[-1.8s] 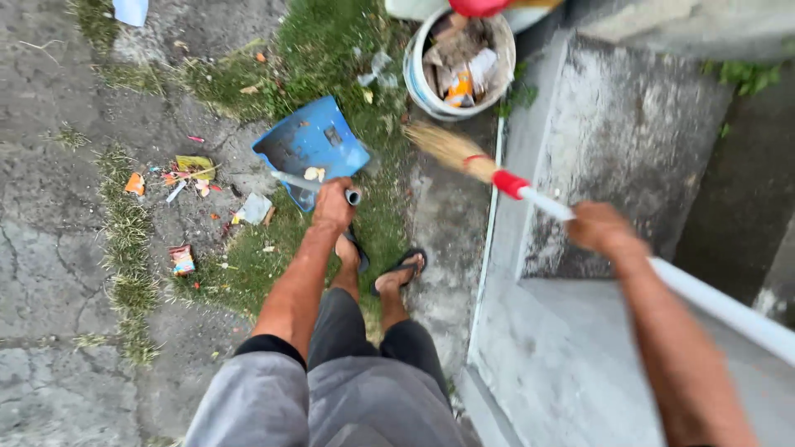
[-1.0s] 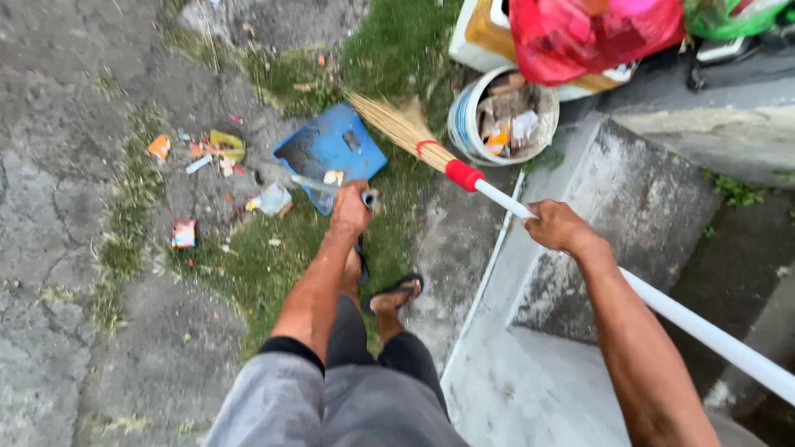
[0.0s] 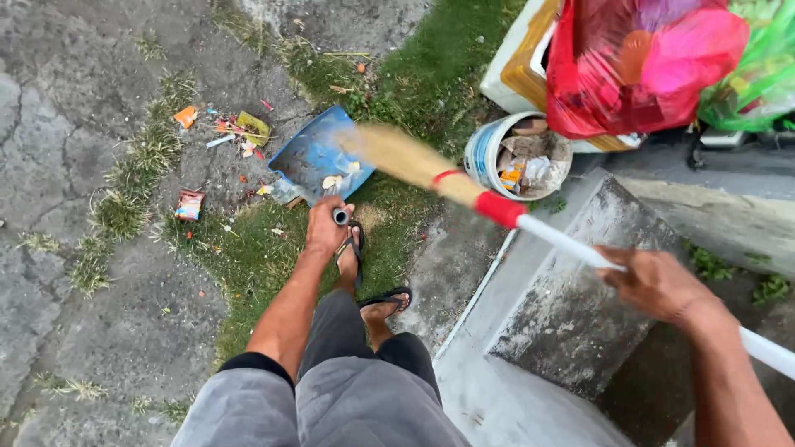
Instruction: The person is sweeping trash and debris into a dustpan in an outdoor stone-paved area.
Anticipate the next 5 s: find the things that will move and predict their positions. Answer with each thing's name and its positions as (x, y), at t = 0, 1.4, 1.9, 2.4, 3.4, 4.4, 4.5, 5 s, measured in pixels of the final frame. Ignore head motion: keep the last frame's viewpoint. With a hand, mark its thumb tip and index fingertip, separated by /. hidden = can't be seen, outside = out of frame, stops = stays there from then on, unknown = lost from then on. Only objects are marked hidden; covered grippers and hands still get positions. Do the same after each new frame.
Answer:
straw broom with white handle: (502, 210) outside (295, 12) (278, 136) (183, 195) (239, 160) (265, 178) (326, 225)
blue long-handled dustpan: (320, 156) (234, 128) (214, 179) (194, 235) (182, 289) (191, 293) (202, 293) (212, 315)
red and white snack packet: (189, 205) (189, 205) (189, 205) (189, 205) (189, 205) (256, 214) (263, 217) hidden
white sheet of paper: hidden outside (227, 110) (214, 219) (214, 261) (208, 269) (214, 271) (218, 282)
left hand: (352, 206)/(342, 209) (291, 147)/(283, 157) (261, 202)/(259, 211) (244, 209)/(242, 218) (211, 269)/(206, 274) (239, 281)/(229, 277) (249, 276)/(236, 272) (257, 320)/(251, 314)
right hand: (605, 276)/(595, 251) outside outside (344, 90)/(332, 82) (198, 117)/(187, 113) (312, 136)/(295, 127) (326, 154)/(326, 147) (419, 210)/(403, 189)

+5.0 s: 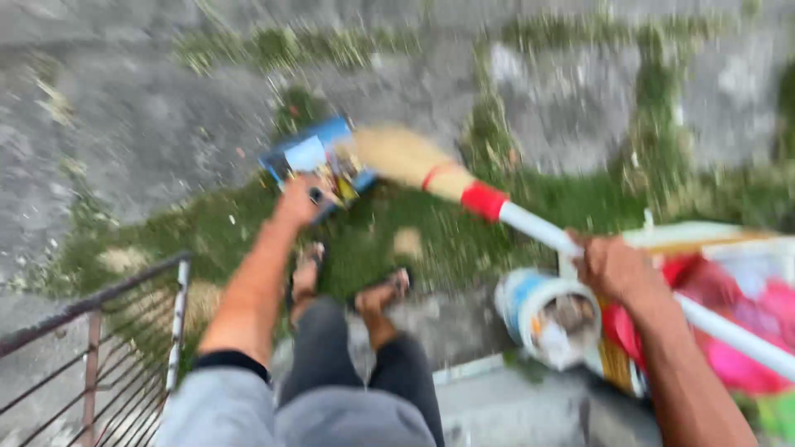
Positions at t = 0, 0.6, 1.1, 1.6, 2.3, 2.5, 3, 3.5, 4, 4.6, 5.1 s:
straw broom with white handle: (486, 201) (428, 229) (422, 196) (455, 255) (447, 329) (443, 340) (403, 413) outside outside outside outside
blue long-handled dustpan: (316, 164) (293, 153) (287, 150) (276, 168) (265, 209) (263, 216) (292, 238) (556, 419) (681, 434) (677, 410) (674, 402)
yellow-green wrapper: hidden hidden hidden (313, 202) (295, 215) (298, 220) (307, 232) hidden hidden hidden (580, 334)
white sheet of paper: (304, 154) (297, 159) (292, 158) (285, 155) (281, 164) (281, 172) (309, 174) (491, 245) (589, 290) hidden hidden
left hand: (335, 205)/(337, 197) (330, 188)/(331, 177) (317, 183)/(313, 175) (272, 203)/(264, 197) (257, 256)/(257, 247) (276, 264)/(285, 253) (321, 276)/(309, 263) outside outside outside outside
right hand: (579, 259)/(575, 235) (492, 291)/(493, 273) (461, 235)/(467, 242) (516, 336)/(520, 315) (489, 410)/(493, 390) (474, 396)/(479, 397) outside outside outside outside outside

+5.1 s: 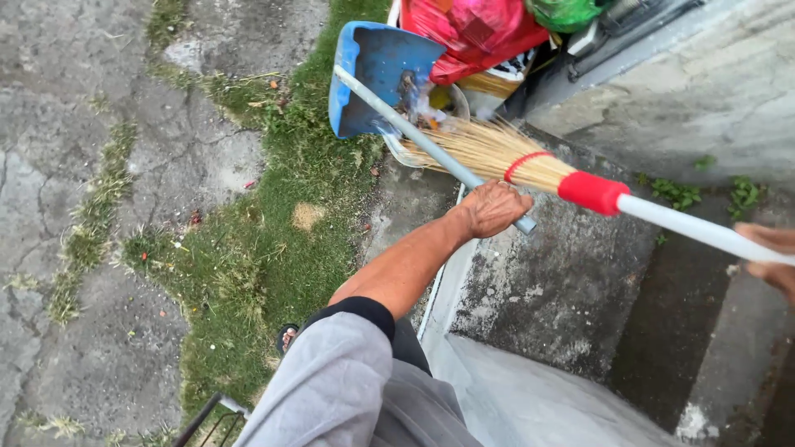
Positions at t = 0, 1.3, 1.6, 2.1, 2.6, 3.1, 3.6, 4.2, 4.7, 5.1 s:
straw broom with white handle: (594, 192) (580, 262) (504, 216) (334, 165) (293, 137) (232, 27) (226, 76) (239, 47) (191, 9) (202, 116)
blue long-handled dustpan: (383, 81) (299, 169) (307, 192) (212, 195) (147, 193) (127, 183) (149, 166) (153, 167) (143, 170) (138, 181)
clear plastic scrap: hidden (446, 176) (373, 164) (265, 146) (171, 131) (163, 129) (121, 136) (191, 158) (185, 163) hidden
left hand: (512, 209)/(511, 205) (377, 175)/(380, 162) (347, 205)/(342, 201) (250, 211)/(244, 212) (197, 206)/(191, 212) (169, 182)/(167, 177) (189, 170)/(186, 160) (196, 168)/(192, 162) (175, 175)/(173, 178) (175, 178)/(169, 171)
right hand: (751, 267)/(743, 234) (710, 327)/(698, 298) (559, 239)/(559, 236) (410, 192)/(407, 173) (334, 136)/(358, 145) (271, 14)/(295, 19) (269, 48)/(269, 44) (268, 23)/(282, 23) outside (232, 74)/(243, 67)

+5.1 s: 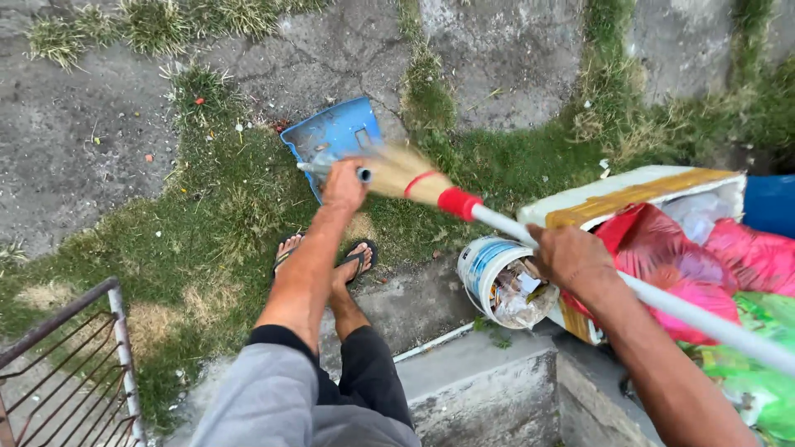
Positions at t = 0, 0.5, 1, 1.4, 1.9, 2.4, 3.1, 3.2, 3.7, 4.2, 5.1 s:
straw broom with white handle: (461, 204) (454, 113) (349, 191) (326, 133) (253, 167) (216, 228) (148, 189) (125, 199) (3, 116) outside (176, 199)
blue long-handled dustpan: (333, 144) (234, 170) (172, 185) (122, 211) (85, 226) (71, 236) (38, 271) (25, 278) (49, 294) (55, 289) (60, 275)
left hand: (362, 181)/(365, 169) (265, 191)/(255, 197) (192, 207)/(186, 210) (167, 219)/(160, 224) (100, 236)/(93, 239) (114, 243)/(101, 235) (70, 262)/(66, 271) (53, 268)/(51, 276) (39, 275)/(42, 286) (53, 279)/(47, 283) (103, 263)/(102, 266)
right hand: (537, 242)/(542, 237) (520, 158)/(527, 154) (456, 220)/(443, 196) (387, 160)/(399, 161) (349, 204)/(345, 175) (285, 225)/(311, 226) (204, 184)/(235, 177) (183, 184)/(212, 175) (68, 123)/(99, 116) (10, 170)/(35, 159) (254, 200)/(263, 194)

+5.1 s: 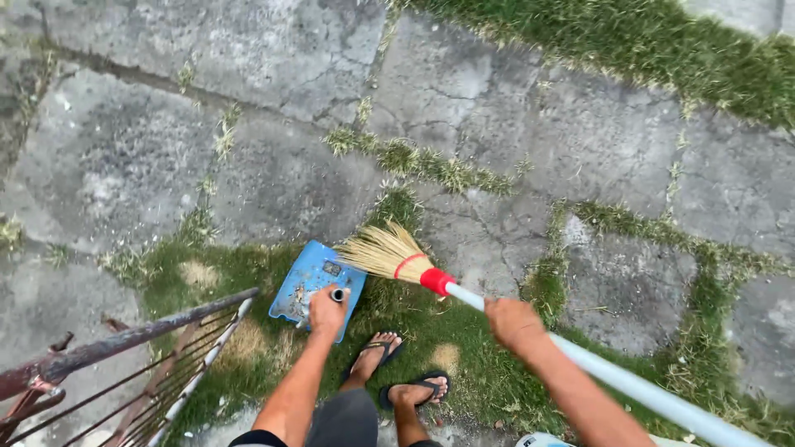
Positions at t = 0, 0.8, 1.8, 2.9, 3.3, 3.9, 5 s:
straw broom with white handle: (437, 282) (712, 386) (710, 397) outside outside outside outside
blue long-handled dustpan: (318, 286) (511, 285) (516, 283) (595, 422) outside outside outside
left hand: (348, 293)/(341, 293) (533, 310)/(523, 306) (550, 321)/(551, 316) outside outside outside outside
right hand: (496, 311)/(496, 309) outside outside outside outside outside outside

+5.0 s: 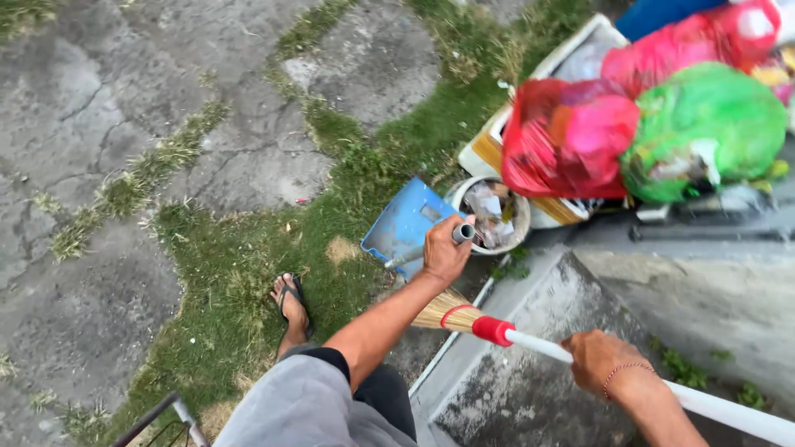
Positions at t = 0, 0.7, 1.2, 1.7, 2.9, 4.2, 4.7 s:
straw broom with white handle: (493, 330) (363, 205) (260, 103) (235, 28) outside outside outside
blue long-handled dustpan: (409, 227) (271, 196) (241, 201) stops
left hand: (473, 227)/(459, 234) (256, 203)/(252, 207) (138, 153)/(148, 144) outside outside outside outside
right hand: (579, 359)/(562, 354) (418, 201)/(434, 210) (338, 57)/(351, 70) outside outside outside outside

